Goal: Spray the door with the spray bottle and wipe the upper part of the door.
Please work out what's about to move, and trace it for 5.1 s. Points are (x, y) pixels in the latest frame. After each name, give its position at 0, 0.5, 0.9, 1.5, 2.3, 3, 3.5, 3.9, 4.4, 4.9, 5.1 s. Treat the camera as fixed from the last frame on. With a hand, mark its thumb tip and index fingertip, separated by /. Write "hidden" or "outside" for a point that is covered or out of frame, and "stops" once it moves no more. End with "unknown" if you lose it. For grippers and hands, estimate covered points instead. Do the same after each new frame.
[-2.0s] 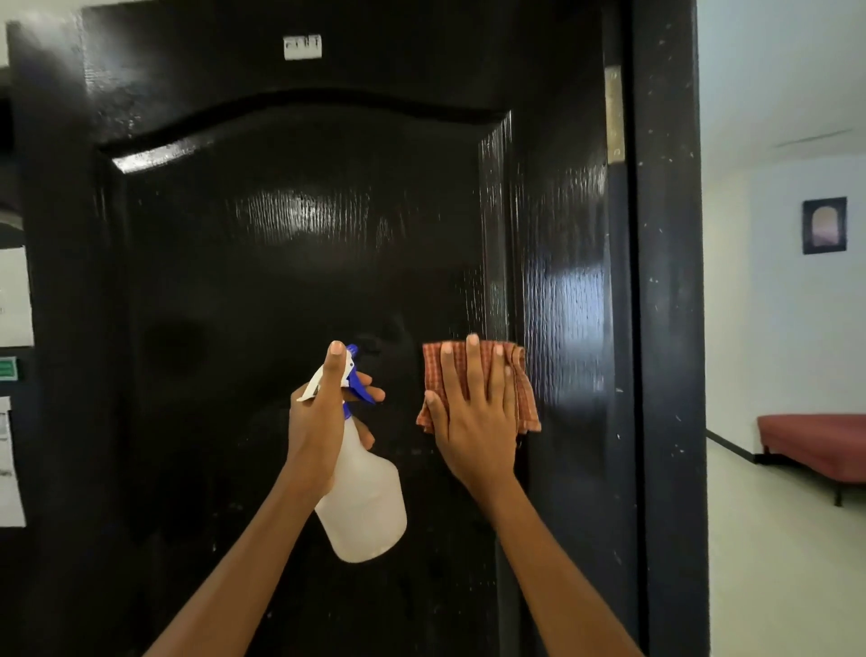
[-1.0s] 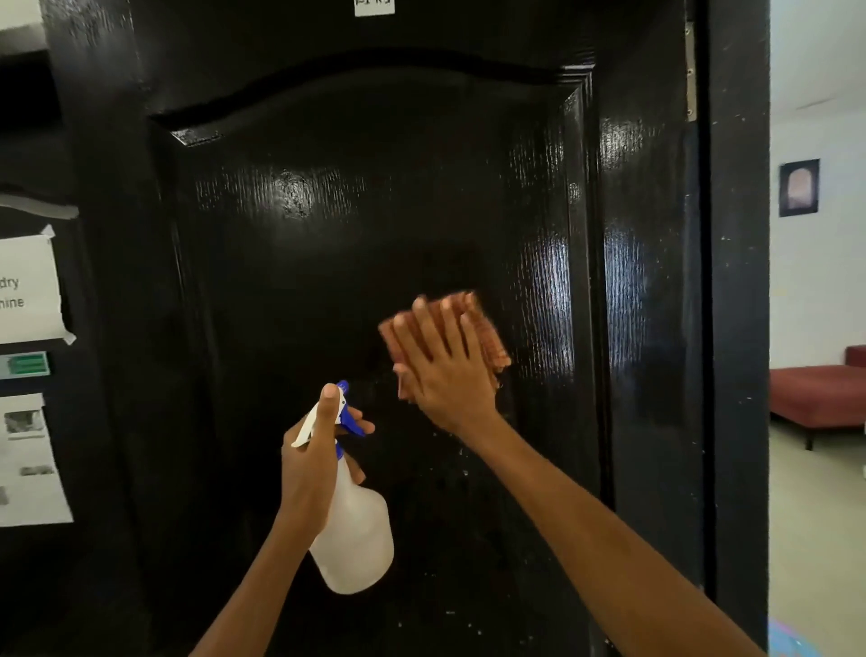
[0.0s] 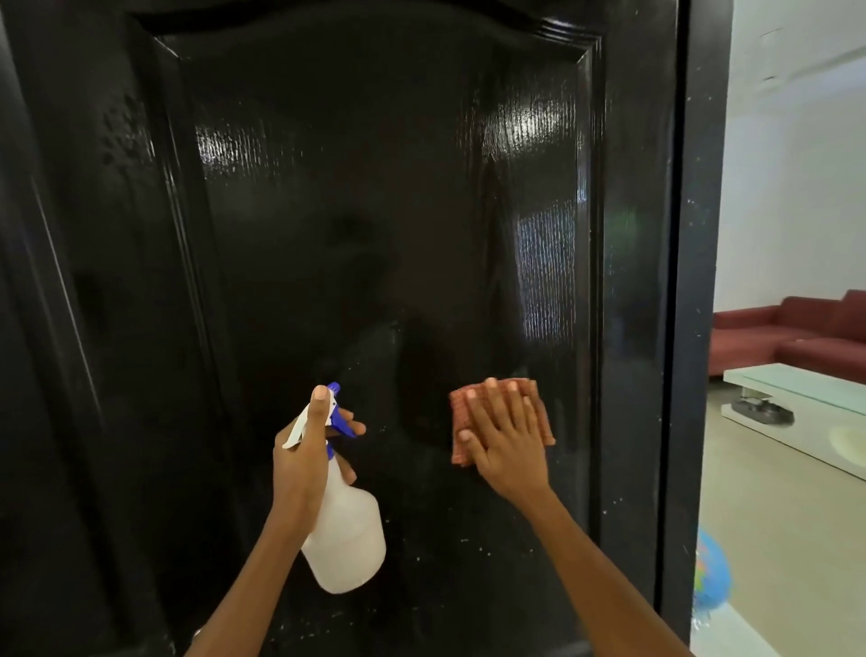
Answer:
white spray bottle with blue trigger: (340, 509) (297, 540) (310, 548) (267, 517) (193, 614) (251, 652) outside (373, 654) outside (192, 637) (133, 620)
red-orange checkered cloth: (501, 420) (472, 378) (500, 402) (355, 431) (336, 517) (391, 454) (460, 502) (559, 486) (371, 530) (319, 403) (317, 446)
left hand: (323, 394)/(352, 422) (283, 417)/(315, 445) (303, 423)/(333, 450) (257, 395)/(294, 423) (189, 478)/(233, 507) (231, 528)/(269, 549) (305, 531)/(336, 557) (355, 534)/(380, 562) (275, 565)/(304, 581) (144, 513)/(189, 531) (103, 491)/(150, 515)
right hand: (471, 428)/(482, 386) (433, 374)/(461, 345) (477, 405)/(504, 370) (326, 452)/(315, 404) (331, 545)/(299, 510) (356, 460)/(382, 419) (446, 522)/(440, 477) (531, 473)/(566, 464) (365, 573)/(331, 536) (290, 432)/(281, 384) (287, 484)/(273, 437)

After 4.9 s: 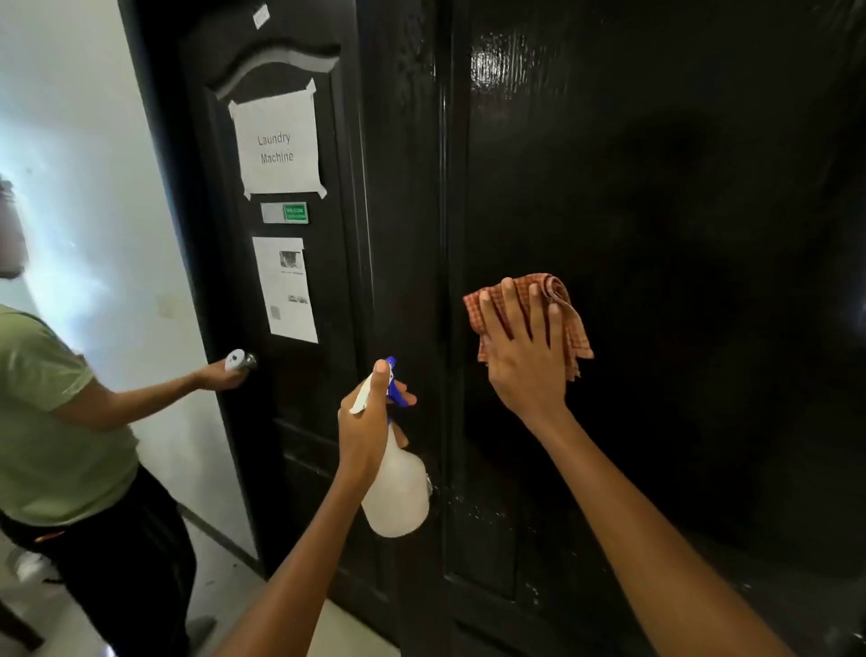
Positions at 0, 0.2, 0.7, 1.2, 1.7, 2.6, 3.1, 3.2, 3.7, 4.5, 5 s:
white spray bottle with blue trigger: (392, 466) (363, 435) (332, 407) (300, 437) (307, 425) (315, 481) (329, 492) (330, 491) (341, 496) (379, 558) (430, 604)
red-orange checkered cloth: (528, 325) (517, 365) (494, 374) (420, 374) (409, 315) (481, 343) (481, 453) (476, 413) (482, 484) (499, 481) (539, 520)
left hand: (379, 366)/(405, 393) (360, 341)/(385, 370) (339, 321)/(364, 353) (320, 354)/(344, 385) (318, 348)/(342, 378) (339, 403)/(361, 434) (356, 410)/(377, 441) (355, 407)/(377, 437) (370, 413)/(388, 442) (395, 474)/(416, 499) (439, 533)/(461, 552)
right hand: (495, 344)/(496, 297) (483, 389)/(480, 344) (468, 385)/(471, 344) (403, 388)/(390, 347) (381, 333)/(377, 294) (449, 359)/(465, 325) (454, 463)/(464, 420) (453, 410)/(465, 372) (461, 502)/(460, 453) (475, 491)/(474, 454) (509, 513)/(525, 489)

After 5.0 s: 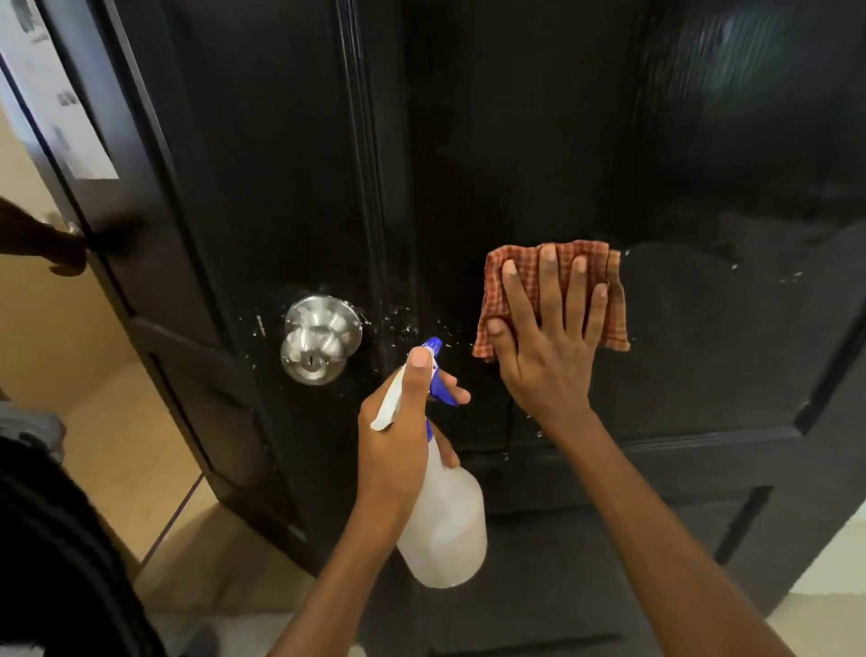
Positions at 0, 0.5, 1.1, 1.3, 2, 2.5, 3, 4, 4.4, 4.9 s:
white spray bottle with blue trigger: (437, 490) (413, 545) (378, 560) (376, 587) (374, 588) (409, 568) (471, 546) (556, 509) (474, 595) (503, 616)
red-orange checkered cloth: (552, 299) (563, 383) (483, 404) (456, 332) (450, 287) (589, 321) (534, 334) (861, 292) (598, 379) (782, 433)
left hand: (418, 362)/(454, 392) (380, 453)/(420, 450) (334, 467)/(381, 457) (340, 494)/(386, 478) (338, 499)/(381, 481) (392, 478)/(427, 464) (470, 449)/(502, 436) (586, 407)/(596, 414) (471, 498)/(497, 492) (517, 520)/(533, 514)
right hand: (496, 317)/(520, 263) (514, 391)/(541, 345) (436, 419)/(446, 375) (406, 350)/(406, 297) (401, 306)/(411, 245) (539, 333)/(550, 280) (505, 362)/(503, 322) (826, 275)/outside (532, 401)/(556, 359) (756, 416)/(815, 394)

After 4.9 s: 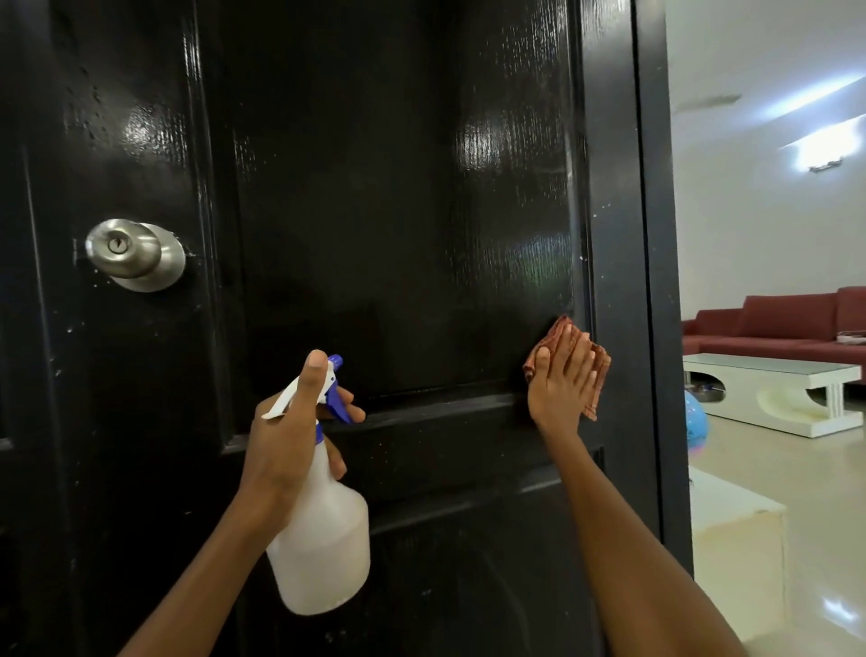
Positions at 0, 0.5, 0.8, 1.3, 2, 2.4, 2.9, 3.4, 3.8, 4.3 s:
white spray bottle with blue trigger: (317, 509) (159, 591) (90, 546) (21, 520) (5, 519) (29, 533) (11, 550) outside outside outside
red-orange checkered cloth: (568, 367) (297, 364) (269, 279) (239, 354) (126, 309) (230, 330) (245, 266) (133, 344) (222, 525) (270, 483)
left hand: (316, 362)/(348, 399) (140, 417)/(196, 453) (73, 375)/(134, 417) (5, 340)/(72, 396) outside/(42, 376) outside/(83, 398) outside/(71, 411) outside/(18, 479) outside/(49, 526) (59, 501)/(122, 526)
right hand: (545, 354)/(576, 333) (253, 377)/(263, 325) (223, 286)/(233, 238) (194, 387)/(197, 328) (48, 348)/(41, 284) (191, 352)/(199, 294) (197, 298)/(207, 236) (88, 376)/(76, 313) (208, 562)/(162, 521) (239, 508)/(238, 451)

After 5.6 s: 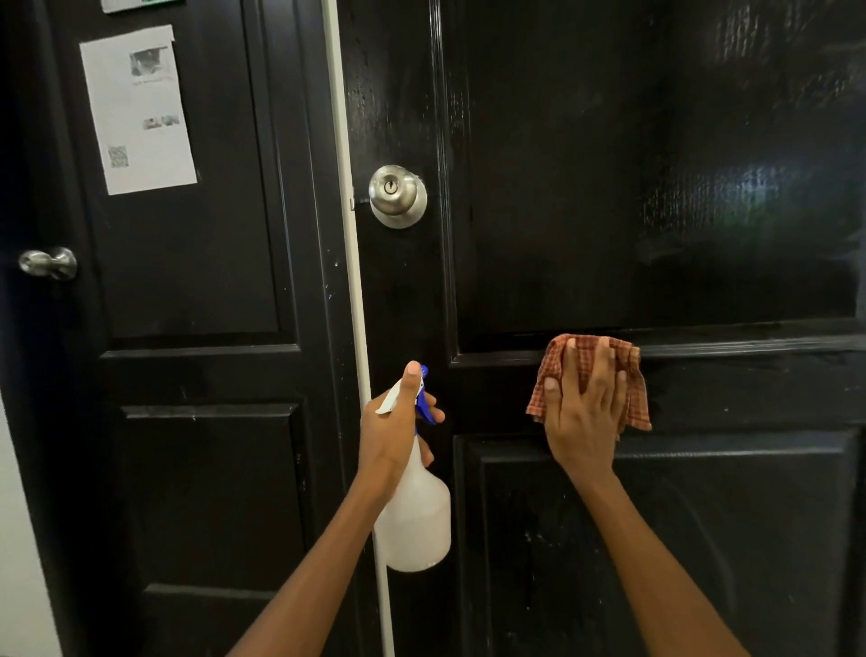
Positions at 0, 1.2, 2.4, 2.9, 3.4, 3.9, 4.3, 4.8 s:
white spray bottle with blue trigger: (413, 492) (434, 480) (466, 475) (486, 477) (554, 465) (599, 456) (583, 468) (566, 468)
red-orange checkered cloth: (589, 385) (523, 378) (569, 377) (676, 381) (731, 376) (640, 374) (787, 377) (726, 386)
left hand: (414, 373)/(433, 402) (433, 362)/(447, 390) (465, 359)/(480, 388) (485, 361)/(500, 389) (559, 348)/(570, 381) (601, 341)/(614, 371) (588, 354)/(601, 388) (593, 347)/(593, 397)
right hand: (555, 381)/(579, 345) (487, 389)/(497, 350) (523, 379)/(547, 342) (632, 372)/(647, 349) (694, 371)/(711, 338) (610, 379)/(622, 339) (760, 360)/(788, 338) (691, 382)/(707, 350)

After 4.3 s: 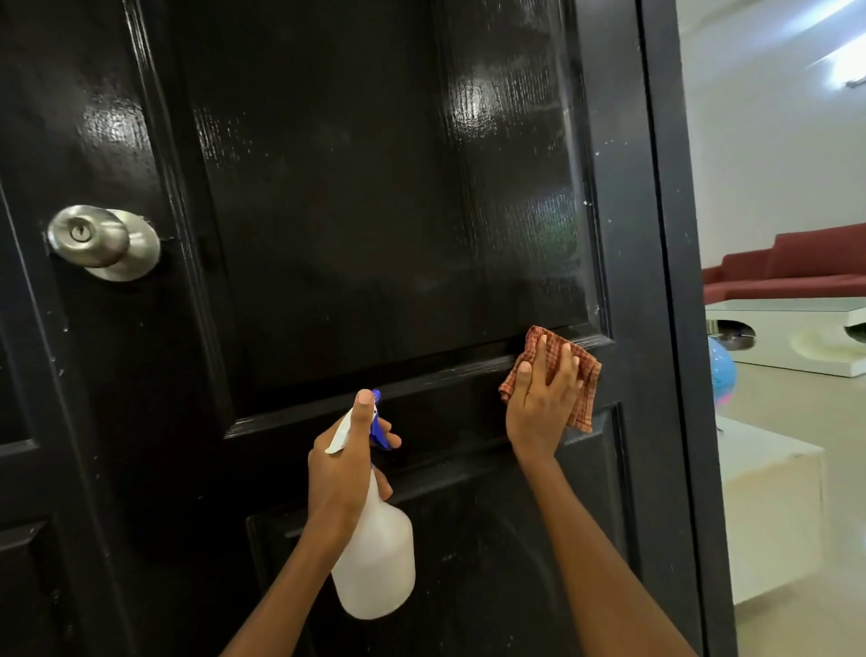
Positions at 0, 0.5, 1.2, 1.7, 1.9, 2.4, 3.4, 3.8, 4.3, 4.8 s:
white spray bottle with blue trigger: (371, 526) (361, 527) (343, 540) (337, 551) (341, 546) (374, 533) (447, 465) (464, 398) (441, 438) (325, 609)
red-orange checkered cloth: (552, 379) (507, 398) (395, 413) (555, 382) (525, 382) (561, 372) (612, 367) (597, 256) (587, 348) (526, 391)
left hand: (362, 398)/(388, 429) (373, 387)/(389, 437) (326, 403)/(359, 437) (335, 410)/(364, 446) (337, 406)/(367, 443) (376, 399)/(404, 438) (457, 332)/(475, 377) (470, 268)/(488, 314) (447, 303)/(467, 348) (315, 452)/(352, 487)
right hand: (531, 369)/(549, 345) (480, 400)/(490, 367) (359, 442)/(360, 391) (530, 370)/(544, 349) (506, 361)/(521, 343) (544, 360)/(565, 333) (591, 344)/(604, 327) (576, 255)/(590, 230) (570, 337)/(585, 318) (521, 397)/(545, 367)

